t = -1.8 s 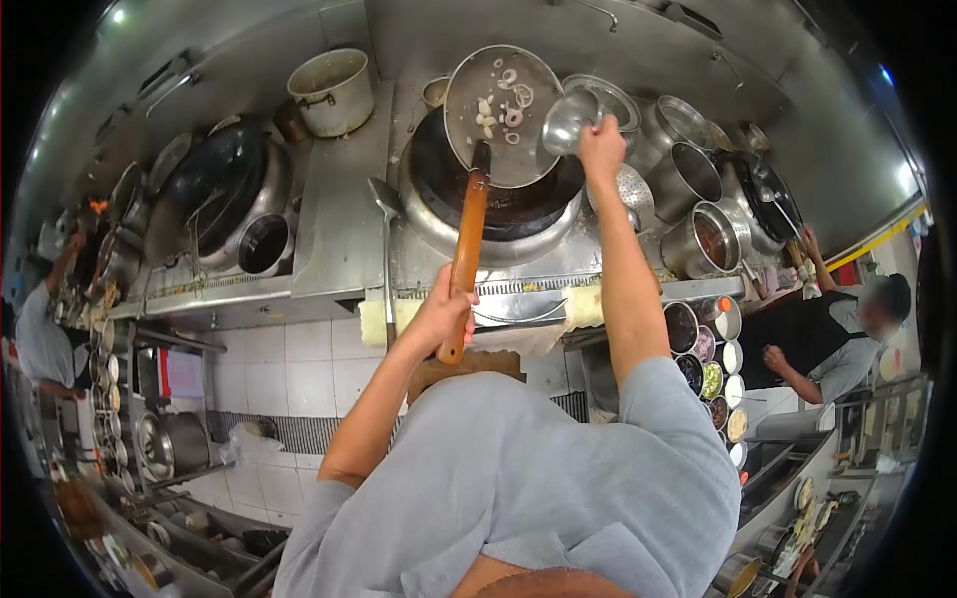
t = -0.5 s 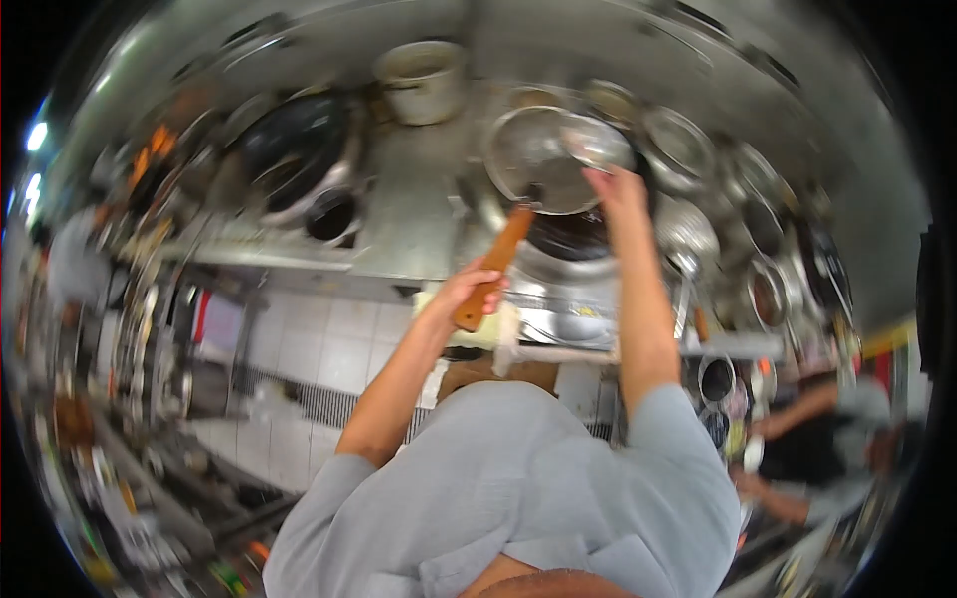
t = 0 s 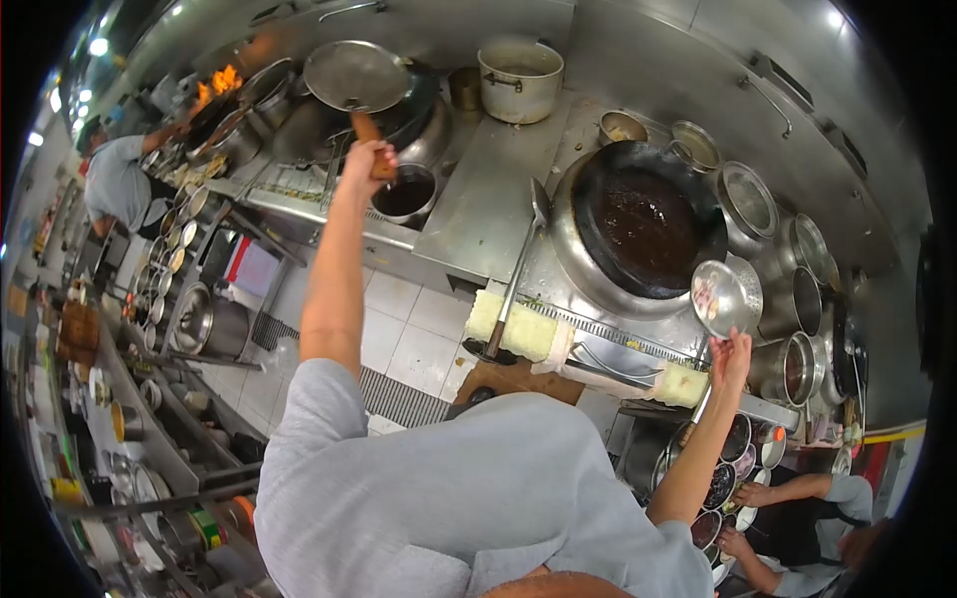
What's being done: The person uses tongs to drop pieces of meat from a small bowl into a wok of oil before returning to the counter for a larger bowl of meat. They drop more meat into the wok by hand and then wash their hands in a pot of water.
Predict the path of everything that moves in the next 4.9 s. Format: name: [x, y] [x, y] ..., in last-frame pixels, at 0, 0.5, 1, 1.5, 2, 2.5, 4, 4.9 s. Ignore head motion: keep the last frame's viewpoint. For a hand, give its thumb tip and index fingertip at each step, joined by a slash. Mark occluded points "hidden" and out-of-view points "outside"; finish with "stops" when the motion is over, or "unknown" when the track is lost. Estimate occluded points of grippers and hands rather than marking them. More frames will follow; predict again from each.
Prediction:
mesh strainer with wooden handle: [357, 87] [359, 122] stops
small steel bowl for onion and garlic: [725, 298] [728, 373] [682, 519] [640, 586] outside outside hidden hidden
left hand: [384, 141]/[383, 144] [351, 172]/[345, 159] [631, 430]/[648, 418] [633, 413]/[642, 393] [598, 439]/[601, 438] [584, 511]/[584, 510] outside outside
right hand: [735, 328]/[737, 334] [732, 407]/[732, 413] [680, 541]/[679, 542] outside outside outside outside outside

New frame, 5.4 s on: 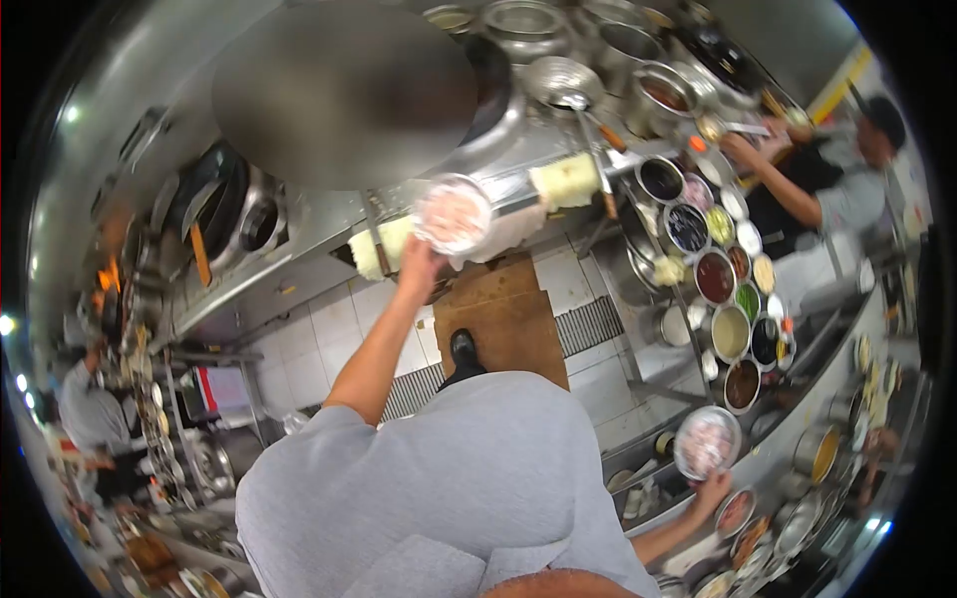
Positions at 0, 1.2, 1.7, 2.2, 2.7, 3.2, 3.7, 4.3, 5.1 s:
small bowl of floured pink meat slices: [453, 215] [316, 208] stops
small bowl of floured meat chunks: [707, 444] [508, 277] [550, 305] [563, 306] [464, 241] [403, 210] [371, 261] [355, 257] [358, 240]
black-handled metal tongs: hidden hidden [783, 384] [833, 339] [832, 196] [518, 73] [375, 129] [357, 127] [345, 116]
left hand: [432, 240]/[433, 230] [486, 279]/[483, 281] [563, 304]/[554, 302] [549, 311]/[548, 312] [436, 260]/[442, 258] [377, 235]/[381, 230] [358, 292]/[360, 287] [341, 286]/[343, 283] [343, 266]/[345, 260]
right hand: [712, 472]/[716, 470] [788, 330]/[785, 329] [777, 383]/[778, 390] [834, 352]/[833, 360] [844, 233]/[846, 228] [532, 112]/[544, 110] [428, 123]/[423, 119] [405, 129]/[399, 123] [390, 120]/[389, 115]

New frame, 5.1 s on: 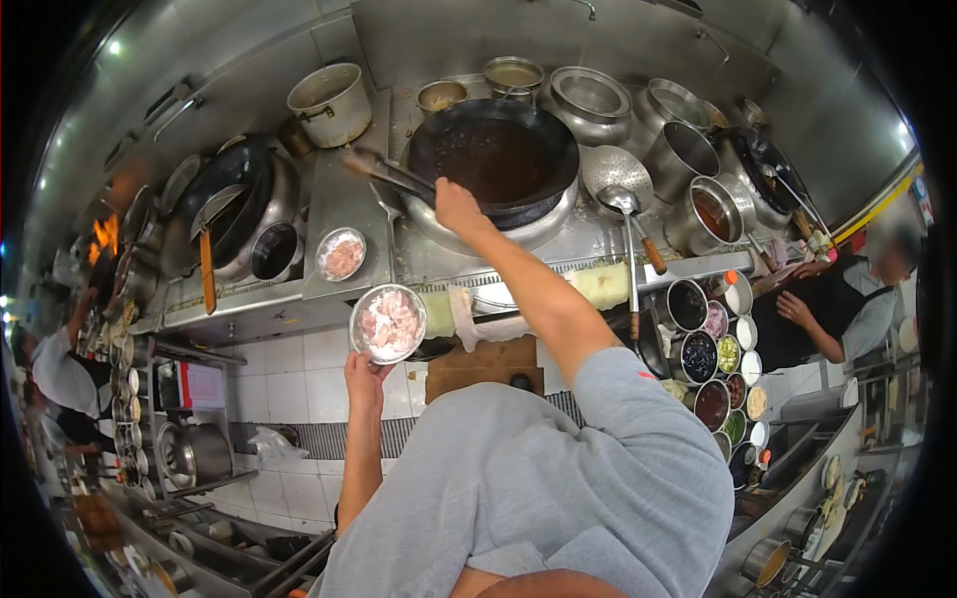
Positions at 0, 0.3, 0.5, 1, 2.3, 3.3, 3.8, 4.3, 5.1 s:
small bowl of floured meat chunks: [387, 323] [380, 288] [378, 257] [381, 276] [396, 270] [386, 264] [385, 285] [386, 258] [394, 278]
black-handled metal tongs: [398, 178] [434, 215] [453, 221] [491, 182] [435, 231] [445, 227] [555, 169] [445, 223] [501, 131]
left hand: [367, 350]/[370, 342] [357, 312]/[361, 306] [358, 282]/[362, 287] [362, 295]/[365, 303] [378, 291]/[376, 302] [366, 289]/[368, 300] [363, 306]/[365, 314] [367, 283]/[367, 293] [373, 300]/[374, 309]
right hand: [446, 197]/[446, 190] [480, 232]/[482, 197] [508, 232]/[491, 196] [543, 195]/[520, 165] [493, 229]/[466, 204] [501, 225]/[473, 200] [591, 177]/[585, 155] [502, 223]/[479, 195] [540, 148]/[529, 124]

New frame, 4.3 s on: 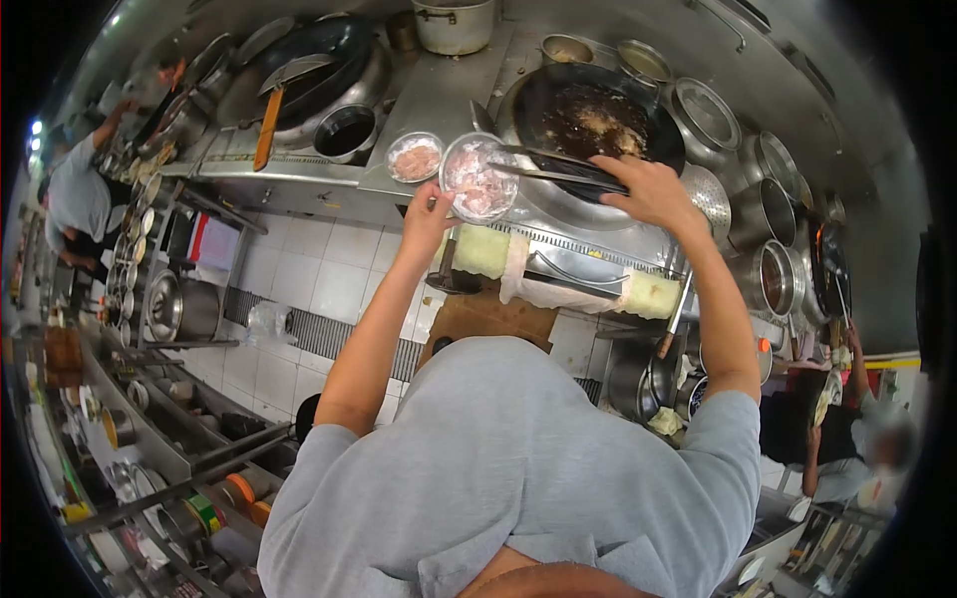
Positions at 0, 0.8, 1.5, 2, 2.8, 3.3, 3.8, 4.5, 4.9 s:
small bowl of floured meat chunks: [478, 176] [477, 200] [443, 174] [479, 170] [481, 175] [482, 167] [465, 185] [523, 164] [478, 190]
black-handled metal tongs: [559, 169] [639, 109] [549, 153] [586, 139] [633, 153] [614, 131] [616, 134] [639, 127] [654, 114]
left hand: [449, 194]/[444, 204] [446, 213]/[443, 222] [420, 194]/[416, 205] [453, 185]/[450, 195] [455, 187]/[451, 196] [455, 182]/[455, 190] [439, 201]/[438, 209] [493, 177]/[490, 187] [449, 207]/[449, 216]
right hand: [615, 195]/[604, 158] [670, 143]/[667, 116] [603, 169]/[588, 134] [640, 176]/[631, 141] [657, 191]/[660, 157] [660, 171]/[653, 135] [648, 173]/[650, 140] [680, 167]/[676, 134] [665, 145]/[675, 125]

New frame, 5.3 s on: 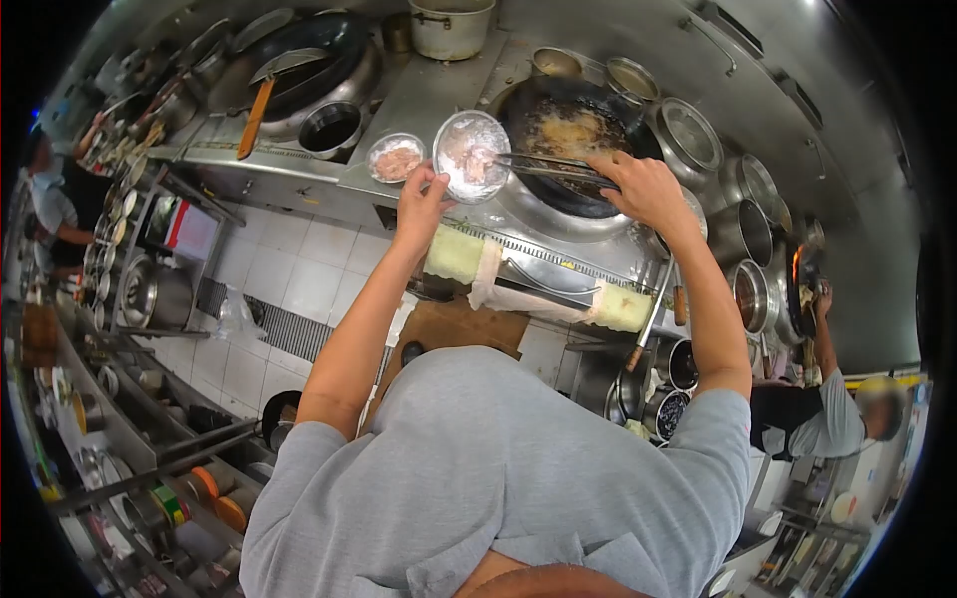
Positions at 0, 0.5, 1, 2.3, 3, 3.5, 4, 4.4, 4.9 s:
small bowl of floured meat chunks: [473, 155] [499, 178] [346, 240] [513, 265] outside outside stops
black-handled metal tongs: [556, 169] [644, 168] [574, 189] [582, 340] outside outside outside outside outside
left hand: [443, 177]/[438, 187] [466, 188]/[462, 197] [327, 265]/[330, 270] [475, 259]/[472, 263] [563, 469]/[562, 465] [549, 524]/[549, 517] outside outside outside
right hand: [611, 192]/[597, 155] [678, 205]/[677, 175] [594, 226]/[604, 197] [581, 370]/[600, 351] outside outside outside outside outside

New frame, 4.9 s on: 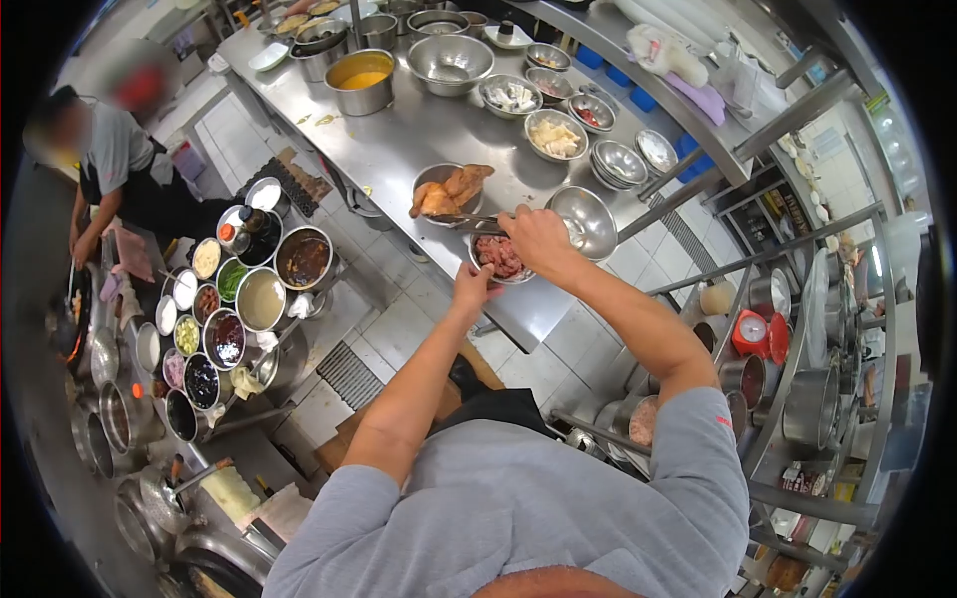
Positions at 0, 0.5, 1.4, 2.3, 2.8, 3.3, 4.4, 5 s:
black-handled metal tongs: [487, 224] [572, 162] [541, 181] [534, 201] [322, 374] [327, 480] [347, 202] hidden
larger steel bowl of red raw meat: [502, 253] [508, 248] [508, 248] [480, 226] [484, 221] [484, 221] [484, 221] hidden
steel bowl of white and dark food pieces: [510, 96] [510, 96] [493, 112] [463, 135] [463, 135] [463, 135] [463, 135] hidden
left hand: [489, 268]/[483, 267] [390, 221]/[388, 218] [482, 130]/[482, 127] [462, 234]/[455, 241] [346, 475]/[348, 476] [501, 545]/[504, 543] [370, 513]/[369, 513] [356, 519]/[360, 523]
right hand: [518, 237]/[517, 224] [602, 183]/[598, 173] [578, 213]/[577, 188] [558, 244]/[566, 214] [354, 366]/[347, 373] [320, 449]/[318, 445] [361, 212]/[367, 202] [301, 156]/[304, 150]

